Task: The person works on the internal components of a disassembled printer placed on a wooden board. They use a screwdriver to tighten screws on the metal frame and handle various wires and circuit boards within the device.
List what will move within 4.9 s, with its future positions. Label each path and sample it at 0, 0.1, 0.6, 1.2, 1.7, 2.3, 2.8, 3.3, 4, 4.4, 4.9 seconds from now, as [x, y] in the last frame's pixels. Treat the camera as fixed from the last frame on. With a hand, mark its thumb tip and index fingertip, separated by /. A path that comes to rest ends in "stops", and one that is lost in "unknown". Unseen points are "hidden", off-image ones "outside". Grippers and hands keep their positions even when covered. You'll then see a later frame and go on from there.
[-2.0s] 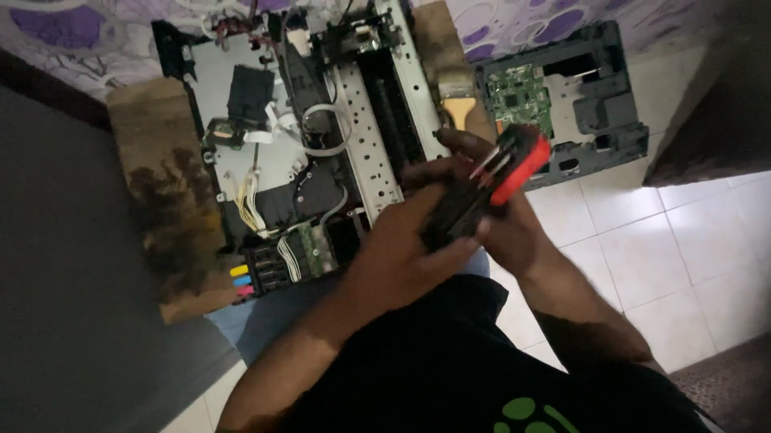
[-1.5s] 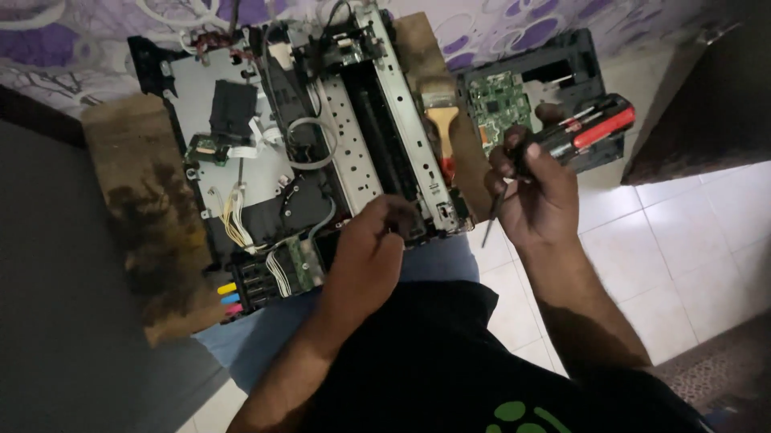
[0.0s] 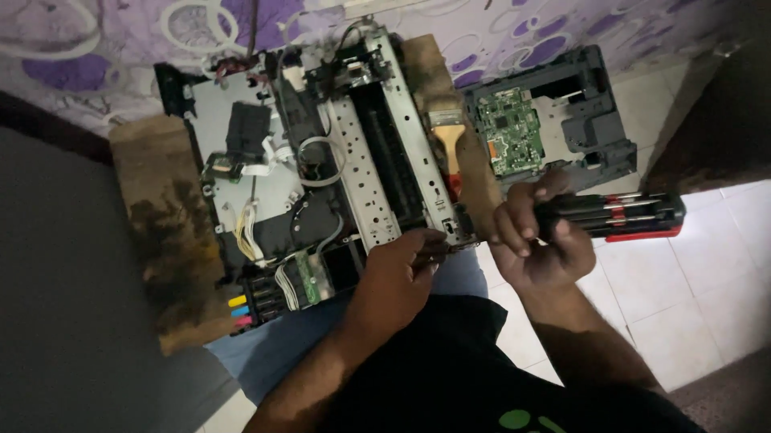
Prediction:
red and black multi-bit screwdriver: [602, 218] [600, 223] [572, 227] [563, 224] [589, 223] [597, 228] [581, 228] [571, 241] [571, 240] [574, 230] [580, 234]
left hand: [435, 259]/[444, 232] [444, 260]/[445, 236] [446, 270]/[452, 248] [438, 250]/[442, 238] [432, 246]/[434, 232] [447, 237]/[454, 202] [446, 244]/[454, 208] [445, 238]/[452, 209] [446, 239]/[447, 209] [450, 240]/[452, 210] [450, 233]/[450, 207]
right hand: [564, 225]/[551, 194] [558, 236]/[542, 205] [528, 241]/[513, 213] [500, 249]/[494, 214] [515, 252]/[505, 208] [509, 249]/[507, 205] [498, 250]/[496, 208] [489, 252]/[488, 213] [487, 249]/[486, 212] [492, 241]/[491, 204] [493, 241]/[496, 205]

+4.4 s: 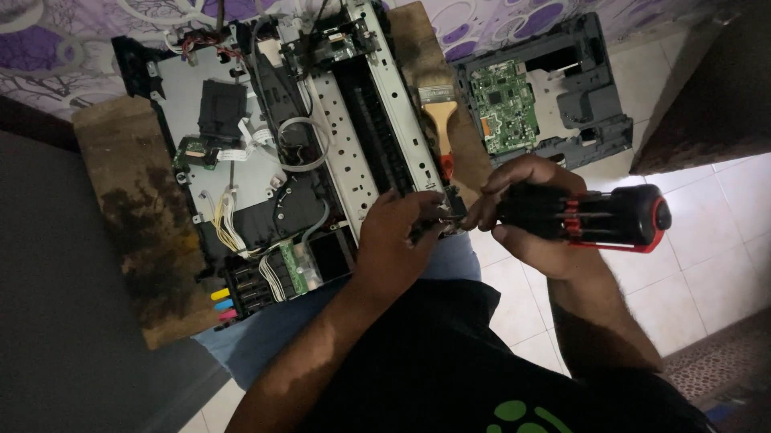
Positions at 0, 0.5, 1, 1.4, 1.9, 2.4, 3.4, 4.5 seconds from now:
red and black multi-bit screwdriver: [573, 215] [579, 219] [583, 218] [580, 210] [555, 213] [596, 205] [587, 207] [547, 211]
right hand: [487, 228]/[485, 189] [488, 228]/[491, 190] [486, 228]/[488, 195] [493, 224]/[495, 191] [462, 214]/[476, 194] [504, 209]/[516, 194] [496, 204]/[513, 194] [461, 220]/[476, 206]

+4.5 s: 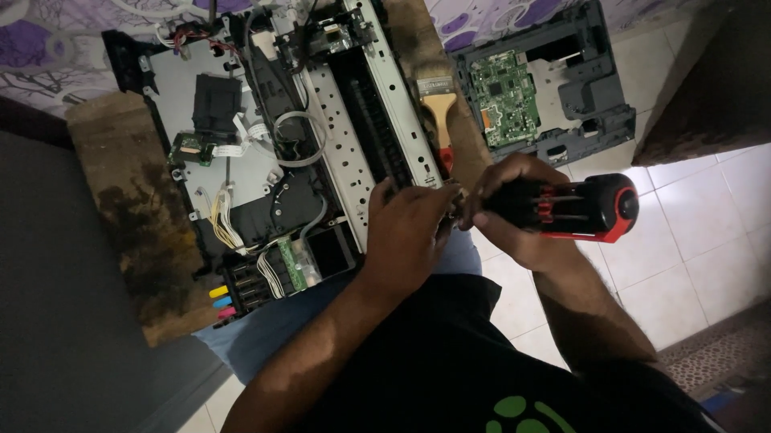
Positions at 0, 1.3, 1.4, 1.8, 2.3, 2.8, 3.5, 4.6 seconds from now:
red and black multi-bit screwdriver: [549, 206] [543, 195] [542, 193] [538, 189] [536, 189] [535, 192] [530, 201] [514, 192]
left hand: [449, 222]/[456, 188] [462, 217]/[457, 207] [461, 211]/[457, 205] [460, 211]/[453, 207] [458, 211]/[453, 207] [455, 210]/[452, 207] [460, 231]/[460, 185] [444, 234]/[422, 174]
right hand: [461, 215]/[477, 200] [458, 203]/[470, 183] [459, 200]/[470, 179] [461, 194]/[469, 178] [458, 190]/[467, 177] [454, 197]/[464, 179] [475, 233]/[515, 156] [494, 225]/[499, 150]

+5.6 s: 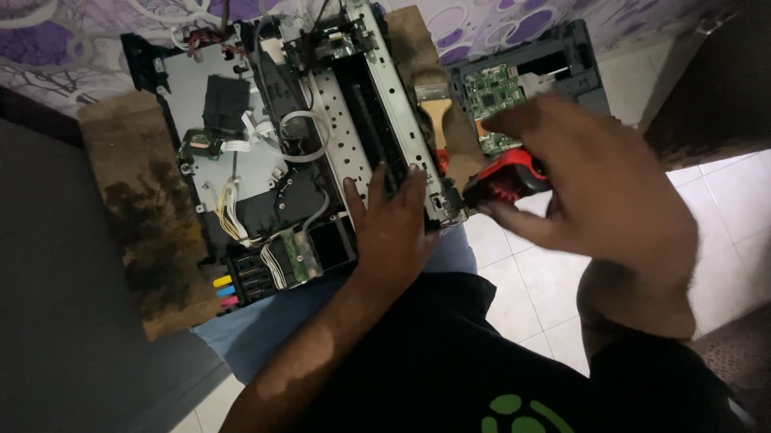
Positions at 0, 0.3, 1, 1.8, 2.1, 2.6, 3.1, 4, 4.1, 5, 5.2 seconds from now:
red and black multi-bit screwdriver: [506, 179] [500, 186] [500, 204] [505, 208] [499, 182] [506, 201] [506, 214] [506, 206] [514, 196] [511, 188] [507, 188]
right hand: [485, 206]/[494, 134] [476, 217]/[482, 151] [491, 224]/[475, 195] [502, 233]/[478, 196] [488, 213]/[483, 147] [505, 222]/[479, 185] [505, 246]/[483, 197] [502, 233]/[486, 194] [487, 230]/[496, 169] [484, 206]/[488, 163] [506, 228]/[486, 155]

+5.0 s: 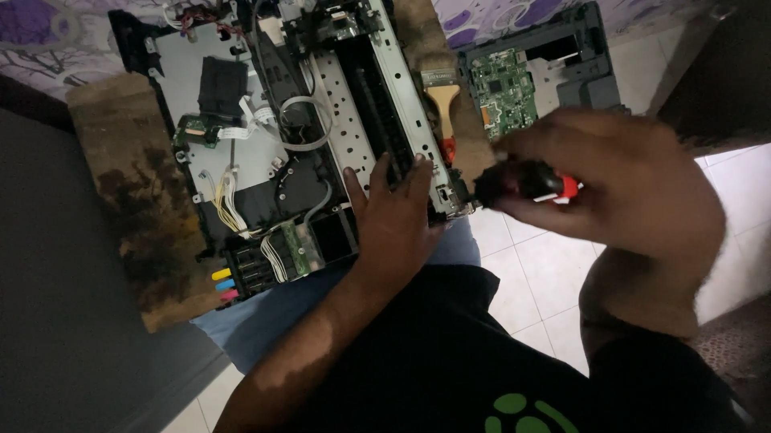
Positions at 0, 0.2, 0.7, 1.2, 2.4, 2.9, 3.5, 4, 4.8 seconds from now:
red and black multi-bit screwdriver: [525, 184] [520, 184] [531, 197] [526, 201] [527, 188] [524, 203] [527, 180] [523, 184] [521, 202]
right hand: [495, 201]/[501, 157] [518, 225]/[500, 148] [536, 221]/[500, 168] [519, 228]/[500, 181] [531, 215]/[506, 152] [539, 227]/[504, 186] [504, 199]/[511, 142] [514, 209]/[504, 166] [526, 227]/[488, 192]

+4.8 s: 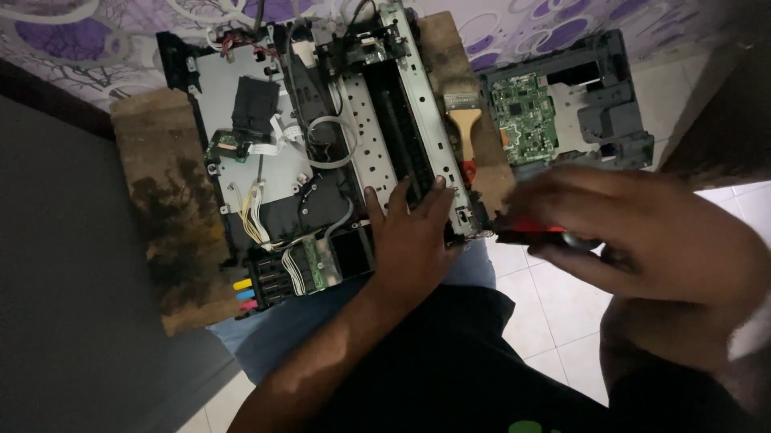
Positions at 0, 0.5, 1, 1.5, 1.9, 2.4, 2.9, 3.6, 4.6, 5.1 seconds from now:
red and black multi-bit screwdriver: [540, 232] [536, 229] [537, 213] [536, 207] [539, 199] [538, 208] [514, 275] [170, 201] [164, 196] [160, 199]
wooden paintbrush with red handle tip: [464, 121] [464, 121] [464, 121] [464, 121] [464, 121] [464, 121] [464, 121] [464, 121] [457, 123] [482, 114]
left hand: [464, 250]/[451, 189] [464, 253]/[451, 188] [462, 251]/[449, 189] [465, 251]/[452, 189] [462, 252]/[451, 190] [466, 247]/[461, 187] [448, 332]/[468, 255] [199, 224]/[185, 243] [185, 230]/[159, 239] [172, 240]/[168, 251]
right hand: [544, 257]/[507, 220] [527, 246]/[514, 221] [521, 243]/[531, 195] [522, 237]/[535, 190] [524, 229]/[535, 185] [521, 244]/[531, 195] [532, 333]/[565, 178] [483, 152]/[494, 132] [465, 153]/[475, 123] [489, 140]/[499, 111]

